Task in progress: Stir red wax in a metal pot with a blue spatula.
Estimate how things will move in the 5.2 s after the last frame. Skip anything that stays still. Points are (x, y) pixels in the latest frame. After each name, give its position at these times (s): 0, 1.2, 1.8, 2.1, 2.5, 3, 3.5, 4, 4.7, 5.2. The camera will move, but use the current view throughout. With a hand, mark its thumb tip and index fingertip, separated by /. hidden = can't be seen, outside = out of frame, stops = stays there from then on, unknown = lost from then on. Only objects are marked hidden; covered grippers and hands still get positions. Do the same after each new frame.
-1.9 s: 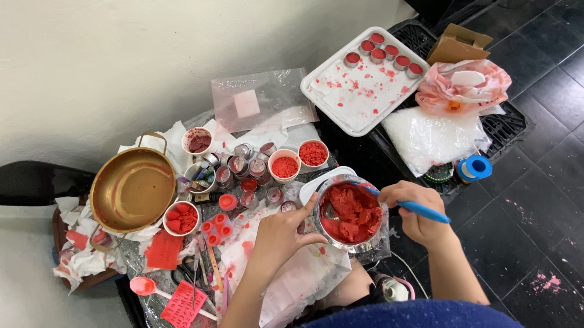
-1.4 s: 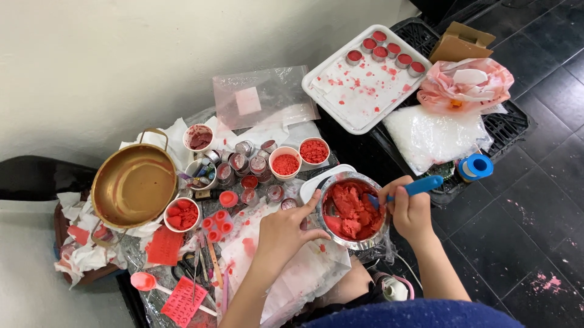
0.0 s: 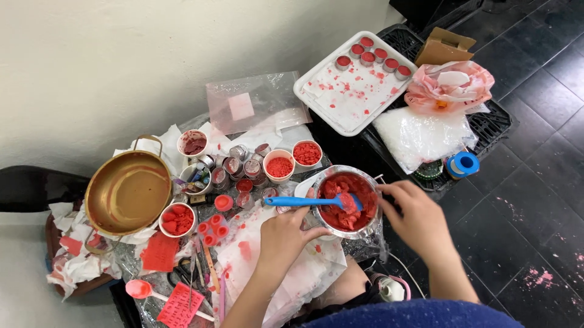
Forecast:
blue spatula: (315, 201) (315, 201) (315, 201) (315, 201) (299, 205) (294, 202) (303, 213) (308, 206) (299, 207) (294, 206)
metal pot of red wax: (347, 201) (348, 201) (341, 205) (335, 205) stops
left hand: (330, 233)/(310, 203) (335, 235)/(312, 193) (321, 238)/(306, 194) (314, 239)/(295, 192) (284, 234)/(265, 203) (277, 185)/(281, 183) (276, 204)/(282, 196) (282, 207)/(287, 200) (278, 196)/(275, 192) (275, 184)/(278, 189)
right hand: (380, 203)/(378, 189) (370, 208)/(378, 180) (366, 212)/(356, 201) (353, 212)/(350, 197) (348, 212)/(346, 205) (335, 214)/(332, 199) (343, 198)/(340, 180) (344, 196)/(344, 188) (357, 206)/(354, 196) (355, 197)/(353, 193)

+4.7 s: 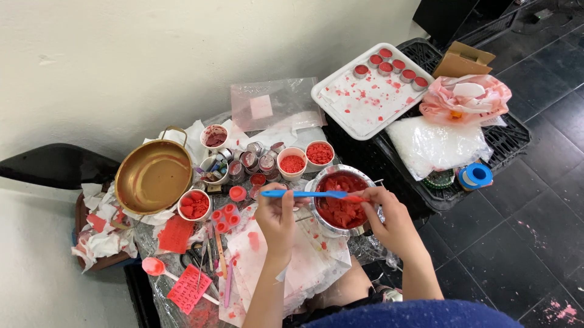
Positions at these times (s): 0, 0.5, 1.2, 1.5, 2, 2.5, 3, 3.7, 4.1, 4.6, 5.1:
blue spatula: (307, 194) (301, 192) (304, 186) (296, 186) (292, 196) (288, 204) (288, 204) (296, 204) (302, 204) (305, 202) (307, 201)
flat piece of red wax: (354, 198) (348, 199) (355, 209) (356, 207) (358, 198) (359, 210) (344, 197) hidden hidden hidden hidden
left hand: (289, 191)/(286, 187) (287, 179)/(289, 184) (281, 176)/(283, 181) (267, 176)/(270, 182) (274, 191)/(273, 191) (273, 206)/(269, 203) (273, 204)/(270, 202) (289, 207)/(284, 202) (294, 209)/(287, 205) (297, 207)/(291, 204) (297, 206)/(292, 203)
right hand: (363, 207)/(362, 198) (363, 199)/(361, 195) (355, 214)/(347, 203) (355, 212)/(350, 196) (349, 196)/(351, 191) (364, 212)/(366, 192) (354, 195)/(356, 179) (358, 202)/(365, 197) (362, 201)/(359, 195) (375, 241)/(371, 219) (364, 239)/(364, 229)

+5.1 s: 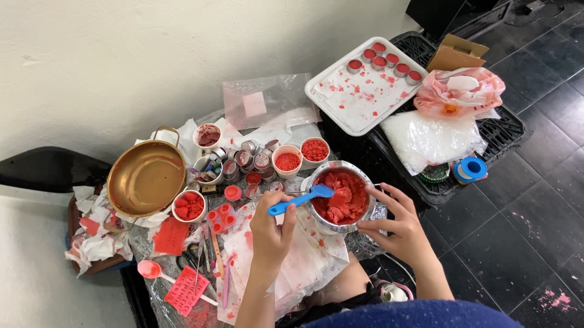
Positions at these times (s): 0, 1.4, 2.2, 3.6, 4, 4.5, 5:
blue spatula: (301, 199) (303, 202) (303, 202) (366, 181) (373, 183) (376, 186) (343, 191)
left hand: (293, 203)/(287, 200) (297, 207)/(289, 202) (298, 207)/(289, 202) (312, 221)/(301, 205) (313, 224)/(301, 208) stops
right hand: (361, 234)/(361, 224) (362, 195)/(360, 178) (364, 207)/(355, 196) (363, 178)/(360, 179) (373, 177)/(372, 176) (383, 182)/(380, 181) (342, 188)/(341, 190)

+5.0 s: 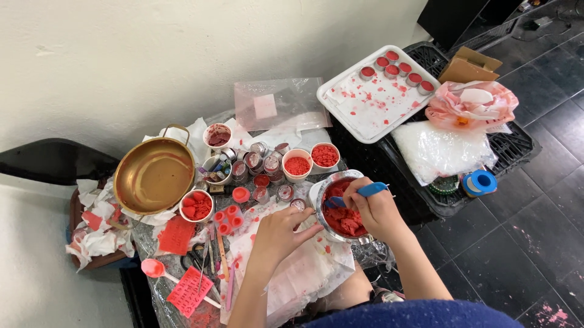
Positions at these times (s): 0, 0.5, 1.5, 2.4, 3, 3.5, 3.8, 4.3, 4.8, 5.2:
blue spatula: (354, 196) (402, 196) (390, 207) (374, 202) (391, 196) (408, 198) stops
metal pot of red wax: (349, 208) (353, 210) (353, 210) (352, 210) (355, 208) (362, 210) (363, 210) (362, 208) stops
left hand: (321, 228)/(310, 213) (321, 230)/(309, 213) (321, 231)/(312, 215) (322, 232)/(313, 217) (326, 228)/(316, 213) (332, 230)/(323, 214) stops
right hand: (353, 193)/(351, 195) (409, 186)/(400, 187) (387, 201)/(389, 198) (373, 197)/(370, 198) (390, 189)/(383, 192) (408, 191)/(399, 193) (409, 192)/(400, 192) (408, 189)/(398, 191) (408, 192)/(400, 191) (412, 187)/(403, 188)

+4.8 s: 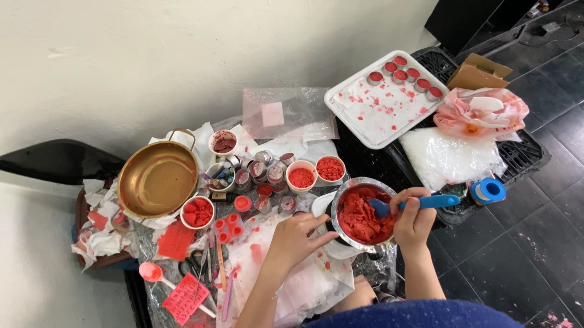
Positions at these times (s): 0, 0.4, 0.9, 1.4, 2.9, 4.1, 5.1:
blue spatula: (411, 204) (413, 202) (427, 218) (416, 213) (387, 194) (362, 174) (349, 188)
metal pot of red wax: (366, 214) (366, 212) (367, 209) (366, 209) (360, 206) (355, 205) (356, 210)
right hand: (412, 201)/(403, 199) (416, 196)/(407, 196) (432, 217)/(423, 209) (412, 214)/(406, 209) (380, 199)/(379, 195) (356, 177)/(356, 177) (345, 181)/(348, 185)

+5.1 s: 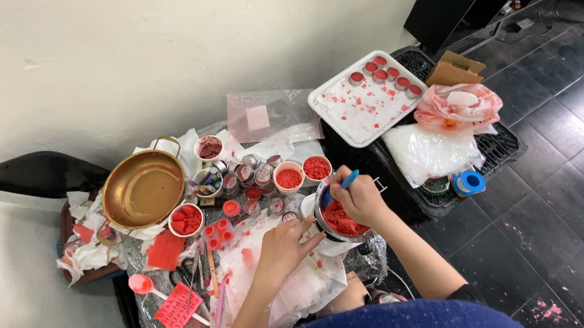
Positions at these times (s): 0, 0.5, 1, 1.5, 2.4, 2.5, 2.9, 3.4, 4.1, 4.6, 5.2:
blue spatula: (339, 188) (335, 176) (327, 187) (362, 186) (351, 176) (355, 178) (372, 192) (362, 198) (366, 180) (392, 214) (394, 211)
metal pot of red wax: (348, 210) (347, 210) (352, 214) (354, 213) (355, 212) (355, 212) (354, 209) (353, 209) (354, 208) (355, 209) (360, 207)
left hand: (323, 237)/(313, 219) (323, 238)/(312, 220) (327, 241)/(316, 225) (328, 240)/(316, 223) (327, 238)/(316, 222) (327, 237)/(316, 222) (328, 236)/(315, 221) (327, 237)/(317, 221) (328, 236)/(316, 221) (333, 238)/(318, 224) (342, 192)/(341, 192)
right hand: (336, 181)/(338, 185) (333, 170)/(333, 175) (321, 189)/(328, 188) (358, 182)/(358, 188) (344, 176)/(347, 177) (351, 180)/(353, 182) (365, 194)/(367, 194) (358, 198)/(357, 198) (360, 183)/(362, 185) (403, 207)/(391, 214) (412, 203)/(394, 210)

